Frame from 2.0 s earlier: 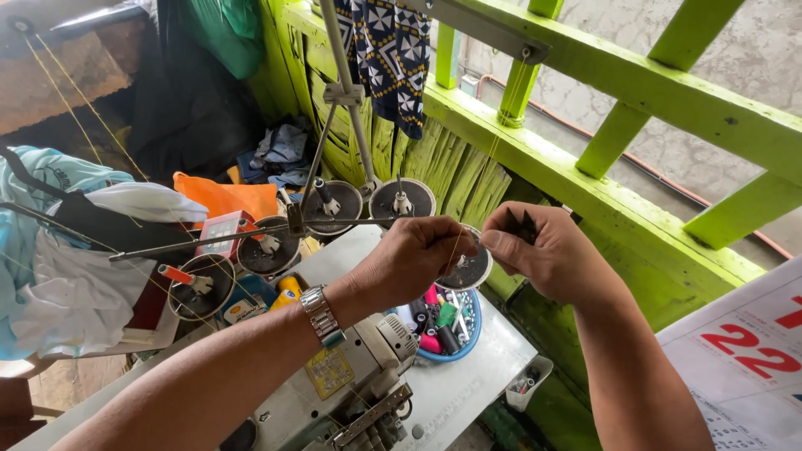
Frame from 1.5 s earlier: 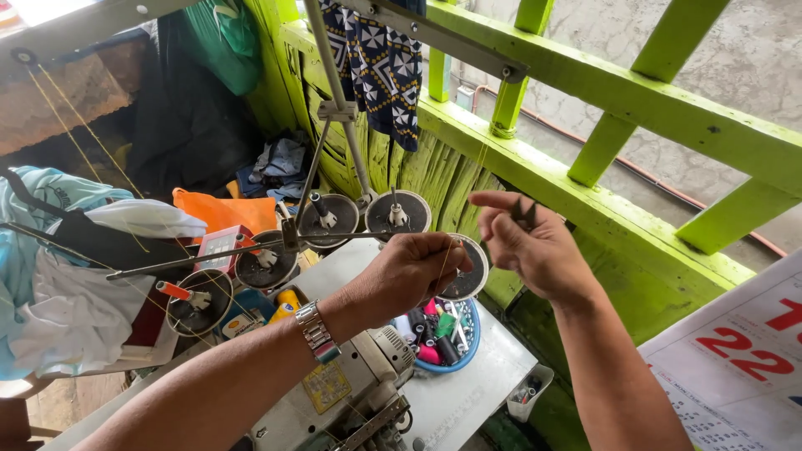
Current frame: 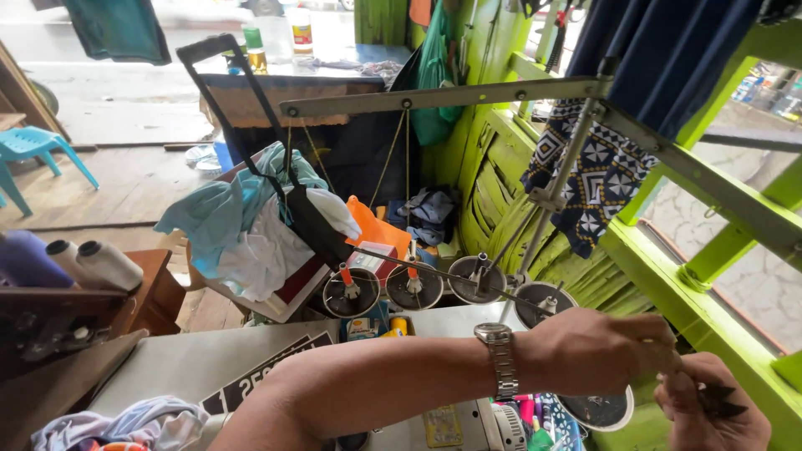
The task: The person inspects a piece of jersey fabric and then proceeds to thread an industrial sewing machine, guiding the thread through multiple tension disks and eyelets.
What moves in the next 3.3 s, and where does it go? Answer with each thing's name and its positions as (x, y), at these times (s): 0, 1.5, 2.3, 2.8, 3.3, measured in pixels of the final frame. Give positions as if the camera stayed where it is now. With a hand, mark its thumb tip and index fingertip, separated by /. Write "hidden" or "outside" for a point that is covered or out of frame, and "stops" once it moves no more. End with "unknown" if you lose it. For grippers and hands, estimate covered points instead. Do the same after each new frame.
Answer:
black thread snips: (719, 401) (717, 386) (687, 402) (731, 396) (722, 386)
left hand: (643, 364)/(673, 370) (624, 337)/(611, 356) (645, 270)/(651, 285) (655, 296)/(676, 306) (648, 306)/(653, 327)
right hand: (667, 369)/(667, 376) (667, 359)/(659, 395) (657, 378)/(642, 379) (700, 378)/(679, 383) (678, 363)/(660, 347)

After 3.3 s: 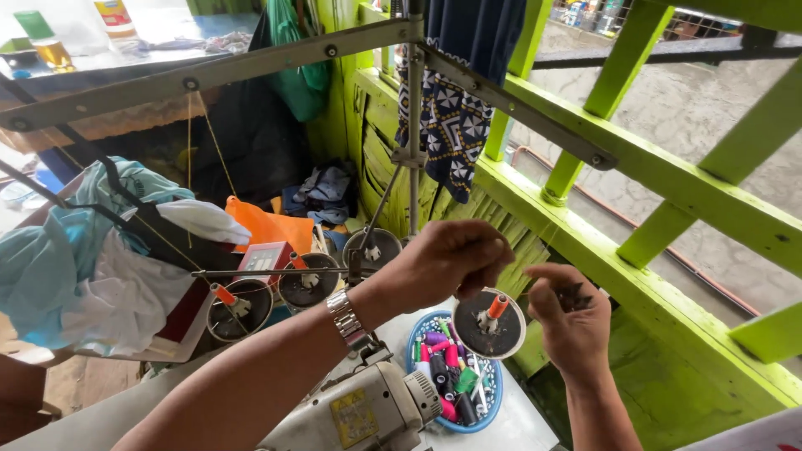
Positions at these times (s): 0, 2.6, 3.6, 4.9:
black thread snips: (575, 298) hidden (410, 176) (324, 125)
left hand: (500, 248)/(508, 266) (11, 71)/(68, 63) (217, 190)/(250, 238) (198, 108)/(213, 106)
right hand: (538, 289)/(525, 277) (478, 352)/(478, 344) (319, 199)/(331, 205) (284, 139)/(287, 139)

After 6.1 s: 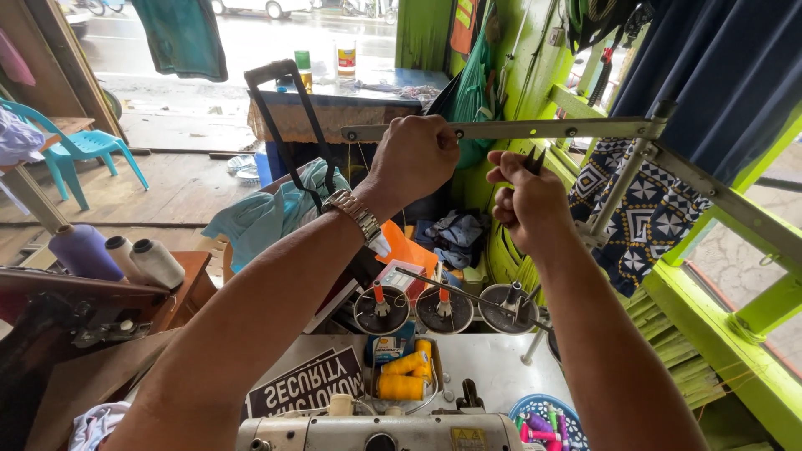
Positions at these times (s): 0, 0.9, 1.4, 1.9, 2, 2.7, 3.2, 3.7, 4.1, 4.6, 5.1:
black thread snips: (534, 162) hidden hidden hidden hidden hidden (586, 245) (565, 386) outside hidden hidden
yellow thread strand: (454, 157) hidden hidden (464, 170) (465, 172) (467, 181) (433, 188) (426, 208) (425, 200) (433, 185) (429, 185)
left hand: (452, 141)/(456, 142) (463, 139)/(452, 141) (470, 139)/(457, 143) (356, 250)/(351, 267) (351, 266)/(351, 283) (448, 205)/(462, 196) (416, 217)/(424, 227) (410, 237)/(418, 243) (417, 233)/(423, 237) (415, 242)/(419, 239) (407, 246)/(407, 239)
right hand: (509, 161)/(492, 159) (467, 135)/(459, 141) (425, 149)/(406, 161) (470, 202)/(484, 215) (466, 213)/(481, 224) (466, 254)/(475, 256) (544, 232)/(533, 261) outside outside (436, 339)/(431, 337) (385, 305)/(383, 288)

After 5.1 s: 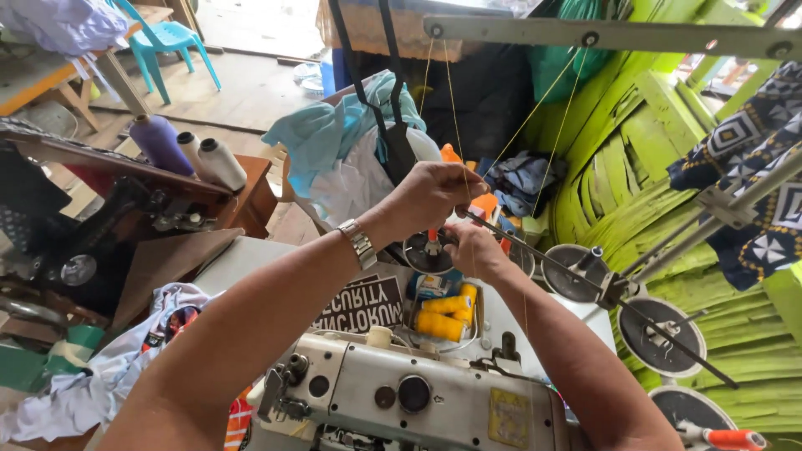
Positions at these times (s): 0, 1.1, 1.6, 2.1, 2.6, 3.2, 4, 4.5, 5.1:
black thread snips: hidden (554, 250) (502, 259) (582, 222) hidden hidden (579, 237) (577, 242) (569, 250)
yellow thread strand: (529, 115) (544, 122) (545, 118) (556, 121) (551, 118) (547, 121) (542, 124) (537, 130) (536, 131)
small orange thread spool: (505, 247) (505, 247) (505, 247) (505, 247) (505, 247) (515, 236) (531, 217) (536, 221) (523, 218)
left hand: (484, 189)/(486, 180) (504, 193)/(509, 190) (503, 197)/(509, 194) (521, 203)/(528, 203) (522, 202)/(528, 199) (509, 251)/(512, 237) (529, 212)/(544, 194) (540, 227)/(541, 213) (521, 199)/(510, 209)
right hand: (442, 246)/(443, 228) (532, 262)/(527, 255) (481, 262)/(477, 255) (560, 222)/(544, 218) (507, 333)/(494, 317) (528, 244)/(527, 228) (549, 228)/(549, 217) (532, 230)/(541, 223) (540, 236)/(541, 243)

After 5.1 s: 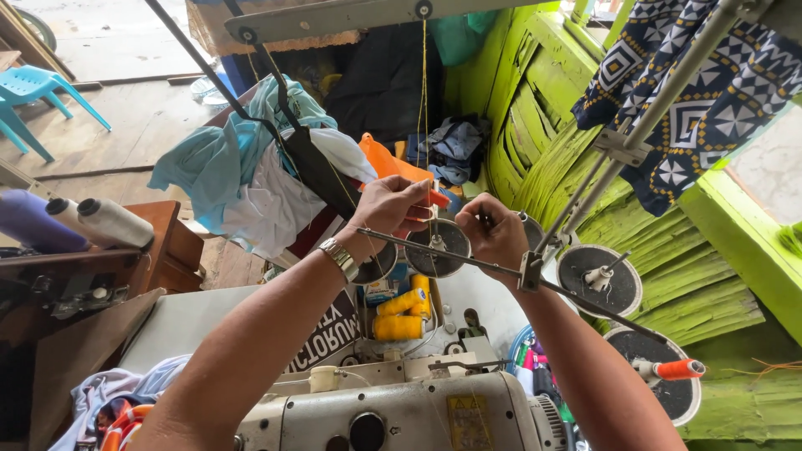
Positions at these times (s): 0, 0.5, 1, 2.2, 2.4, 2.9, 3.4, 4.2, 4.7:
black thread snips: (486, 220) (507, 211) (494, 217) (479, 168) (476, 168) (467, 172) (472, 166) (455, 174) (445, 178)
yellow thread strand: (424, 106) (423, 103) (420, 105) (414, 95) (415, 94) (430, 91) (419, 92) stops
small orange thread spool: (437, 198) (432, 203) (434, 218) (426, 228) stops
left hand: (428, 181)/(423, 192) (425, 196)/(432, 185) (431, 216)/(440, 205) (407, 192)/(420, 189) (408, 190)/(424, 181) (405, 166)/(420, 126) (403, 176)/(407, 164) (413, 194)/(418, 204) (412, 196)/(410, 206)
right hand: (456, 214)/(459, 220) (479, 202)/(480, 214) (464, 212)/(465, 220) (447, 165)/(446, 170) (441, 165)/(441, 170) (427, 172)/(428, 170) (436, 162)/(435, 165) (415, 158)/(394, 148) (414, 178)/(417, 192)

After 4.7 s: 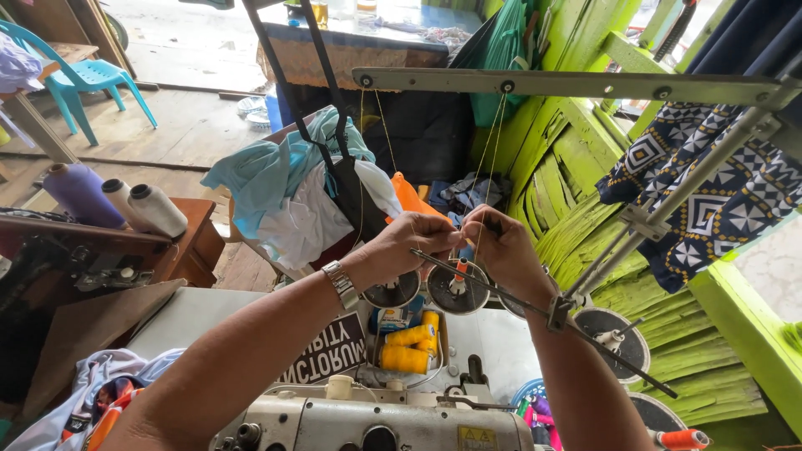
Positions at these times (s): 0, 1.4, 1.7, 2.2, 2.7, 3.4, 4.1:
black thread snips: (493, 227) (499, 224) (499, 221) (494, 227) (502, 242) (513, 231) (523, 218)
left hand: (460, 237)/(456, 245) (450, 231)/(459, 222) (447, 233)/(458, 233) (459, 219)/(462, 227) (430, 165)/(437, 174) (449, 203)/(458, 207) (436, 196)/(449, 194)
right hand: (465, 221)/(463, 235) (484, 217)/(471, 237) (464, 215)/(463, 217) (463, 223)/(455, 205) (471, 241)/(468, 249) (483, 230)/(479, 225) (491, 211)/(491, 214)

